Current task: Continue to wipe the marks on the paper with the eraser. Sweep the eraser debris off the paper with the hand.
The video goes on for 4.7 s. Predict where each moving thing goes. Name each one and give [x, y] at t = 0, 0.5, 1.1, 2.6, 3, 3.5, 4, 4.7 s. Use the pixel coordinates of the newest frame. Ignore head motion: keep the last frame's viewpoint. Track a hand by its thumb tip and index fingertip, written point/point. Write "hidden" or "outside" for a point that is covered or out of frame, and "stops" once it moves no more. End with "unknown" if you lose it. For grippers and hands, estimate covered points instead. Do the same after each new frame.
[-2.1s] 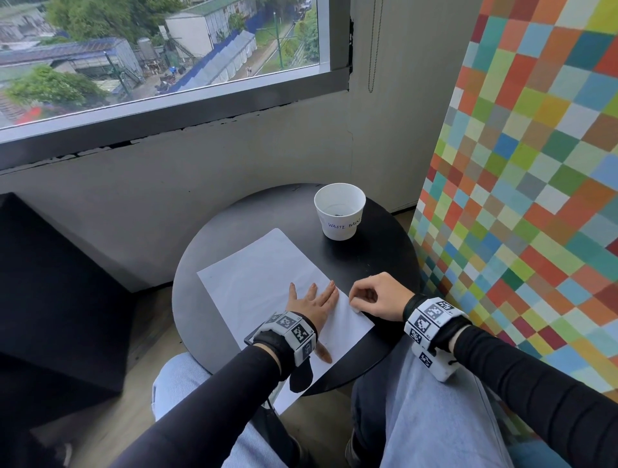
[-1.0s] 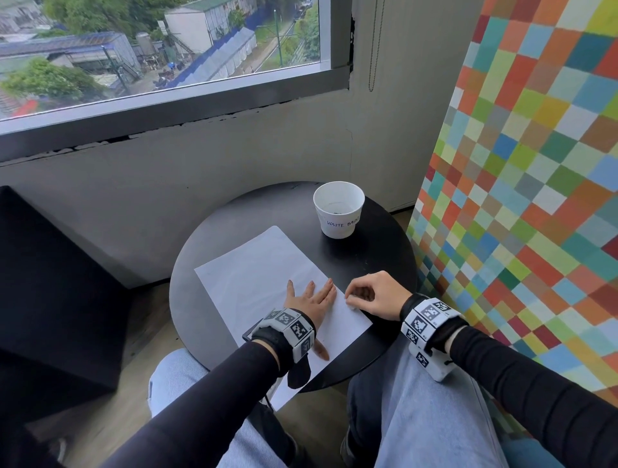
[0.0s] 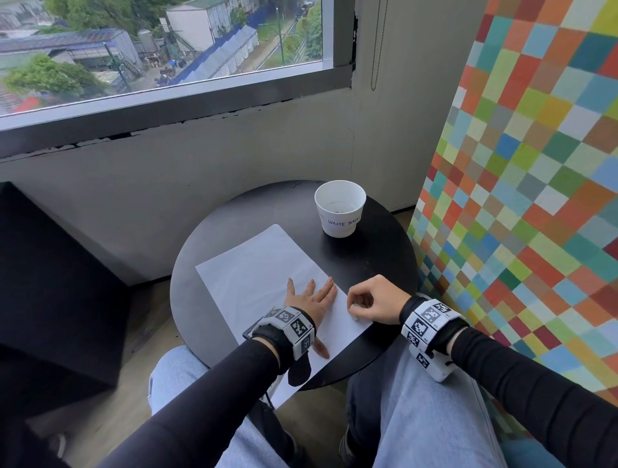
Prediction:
small white eraser: [353, 315] [349, 323] [353, 289] [367, 289] stops
left hand: [324, 358]/[333, 285] [324, 359]/[332, 285] [298, 321]/[275, 269] [249, 362]/[246, 288] [249, 363]/[243, 285] [248, 361]/[244, 285] [248, 361]/[245, 284] [267, 357]/[249, 282]
right hand: [348, 311]/[347, 312] [342, 318]/[342, 319] [352, 289]/[357, 287] [284, 350]/[292, 301] [284, 341]/[287, 301] [279, 345]/[278, 301] [269, 345]/[271, 305] [290, 353]/[287, 310]

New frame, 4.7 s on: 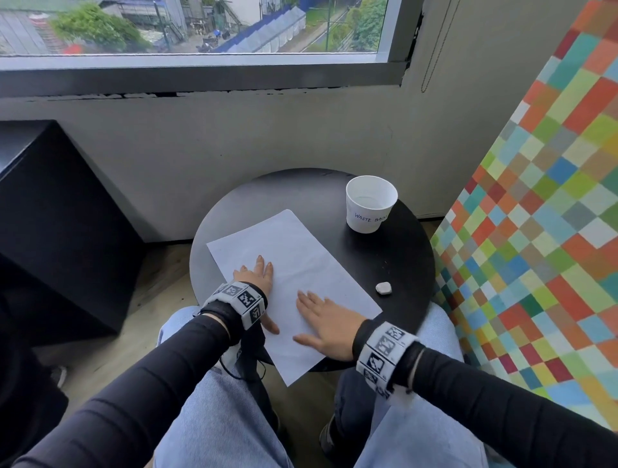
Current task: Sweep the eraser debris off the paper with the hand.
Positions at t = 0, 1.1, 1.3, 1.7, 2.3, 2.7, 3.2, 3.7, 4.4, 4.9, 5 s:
left hand: [274, 333]/[268, 258] [273, 293]/[271, 262] [273, 294]/[271, 261] [272, 291]/[272, 260] [272, 291]/[273, 260] [272, 292]/[273, 260] [272, 295]/[272, 259] [273, 293]/[274, 258] [272, 332]/[268, 253] [260, 331]/[252, 257] [260, 331]/[252, 259]
right hand: [298, 334]/[301, 293] [328, 307]/[337, 273] [328, 311]/[336, 273] [339, 345]/[338, 299] [345, 372]/[334, 323] [353, 352]/[344, 310] [336, 328]/[339, 283] [332, 330]/[330, 289] [322, 281]/[341, 251] [293, 320]/[294, 283] [285, 346]/[277, 310]

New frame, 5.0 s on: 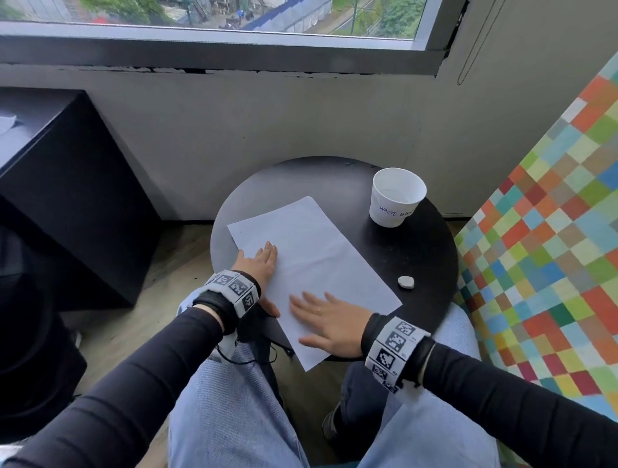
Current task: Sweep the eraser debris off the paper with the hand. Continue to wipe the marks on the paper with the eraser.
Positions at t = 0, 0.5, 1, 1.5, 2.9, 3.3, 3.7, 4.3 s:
small white eraser: [406, 282] [406, 282] [406, 282] [406, 282] [406, 282] [406, 282] [411, 278] [392, 297]
left hand: [276, 316]/[272, 244] [254, 271]/[270, 249] [272, 271]/[271, 249] [295, 313]/[273, 246] [291, 315]/[285, 243] [316, 298]/[296, 243] [342, 314]/[344, 263] [351, 324]/[358, 275]
right hand: [302, 333]/[295, 296] [285, 340]/[286, 300] [322, 298]/[332, 266] [350, 338]/[356, 293] [387, 337]/[382, 296] [390, 317]/[392, 288] [412, 282]/[417, 277] [390, 306]/[403, 300]

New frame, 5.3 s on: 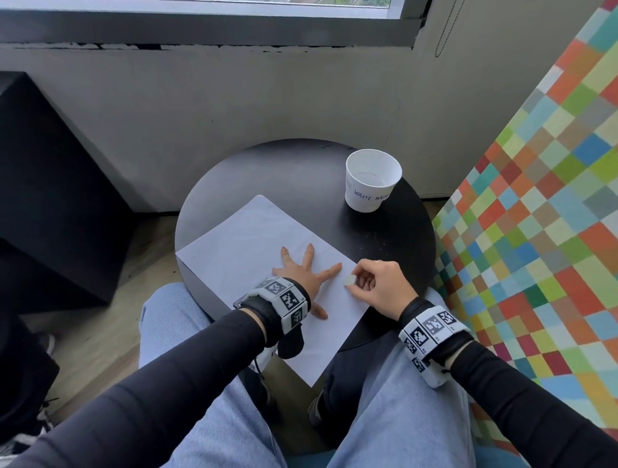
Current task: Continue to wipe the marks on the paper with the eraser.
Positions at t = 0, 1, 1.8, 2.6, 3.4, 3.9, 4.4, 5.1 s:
small white eraser: [351, 281] [350, 287] [358, 285] [370, 275] [356, 285] [348, 280] [341, 286] [335, 286]
right hand: [347, 291]/[354, 287] [350, 290]/[358, 287] [354, 298]/[364, 294] [370, 278]/[378, 278] [354, 292]/[365, 290] [344, 286]/[354, 285] [340, 289]/[347, 285] [334, 293]/[340, 286]

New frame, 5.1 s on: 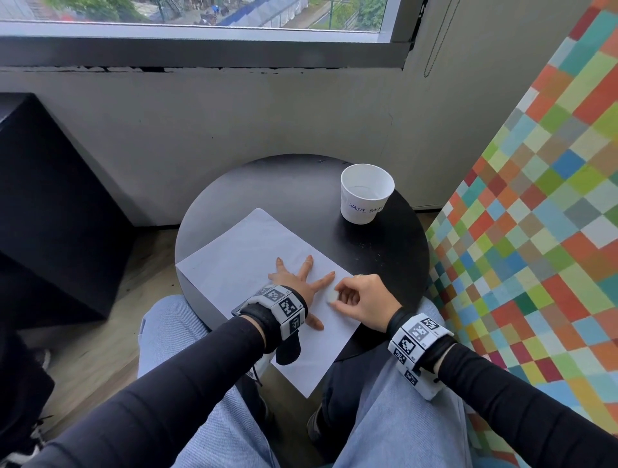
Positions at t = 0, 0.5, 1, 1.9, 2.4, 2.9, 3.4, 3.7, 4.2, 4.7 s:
white sheet of paper: [275, 290] [275, 290] [274, 290] [277, 288] [277, 288] [277, 288] [277, 288] [279, 290] [283, 280] [286, 293]
small white eraser: [332, 296] [341, 291] [349, 314] [341, 294] [337, 297] [334, 299] [339, 284] [341, 281] [343, 308] [347, 322]
left hand: [322, 329]/[331, 272] [322, 330]/[331, 272] [314, 332]/[328, 270] [325, 329]/[326, 268] [325, 329]/[326, 268] [326, 329]/[300, 256] [326, 329]/[300, 256] [323, 337]/[306, 260] [264, 296]/[254, 253] [292, 297]/[277, 250]
right hand: [331, 303]/[337, 296] [338, 303]/[345, 297] [347, 318]/[354, 315] [339, 301]/[344, 297] [334, 303]/[340, 298] [333, 304]/[339, 298] [336, 291]/[343, 289] [338, 286]/[346, 283] [342, 314]/[351, 310] [346, 325]/[354, 318]

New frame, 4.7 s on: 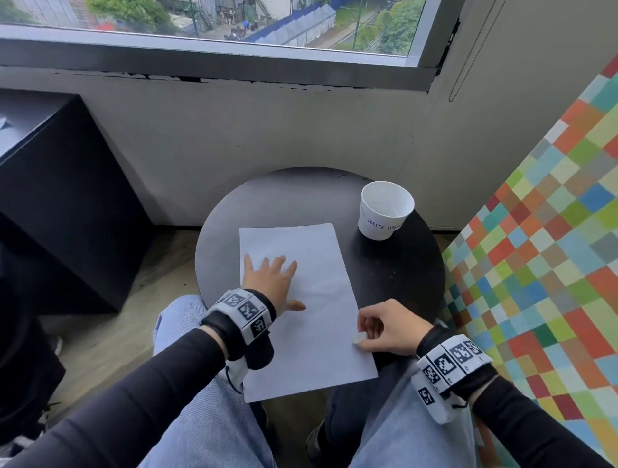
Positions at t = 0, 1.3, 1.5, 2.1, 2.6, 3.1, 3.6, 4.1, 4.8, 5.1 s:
small white eraser: [359, 338] [326, 300] [326, 297] [325, 297] [331, 310] [339, 287] [337, 293] [336, 303] [335, 308] [326, 314]
left hand: [306, 307]/[294, 259] [316, 330]/[309, 270] [316, 333]/[310, 271] [316, 332]/[311, 271] [315, 334]/[312, 272] [315, 339]/[312, 272] [313, 344]/[312, 273] stops
right hand: [359, 340]/[366, 334] [325, 305]/[324, 299] [324, 303]/[323, 297] [324, 301]/[325, 296] [329, 307]/[326, 307] [337, 287]/[345, 291] [333, 297]/[340, 301] [334, 303]/[339, 306] [329, 315]/[336, 319] [327, 315]/[334, 318]

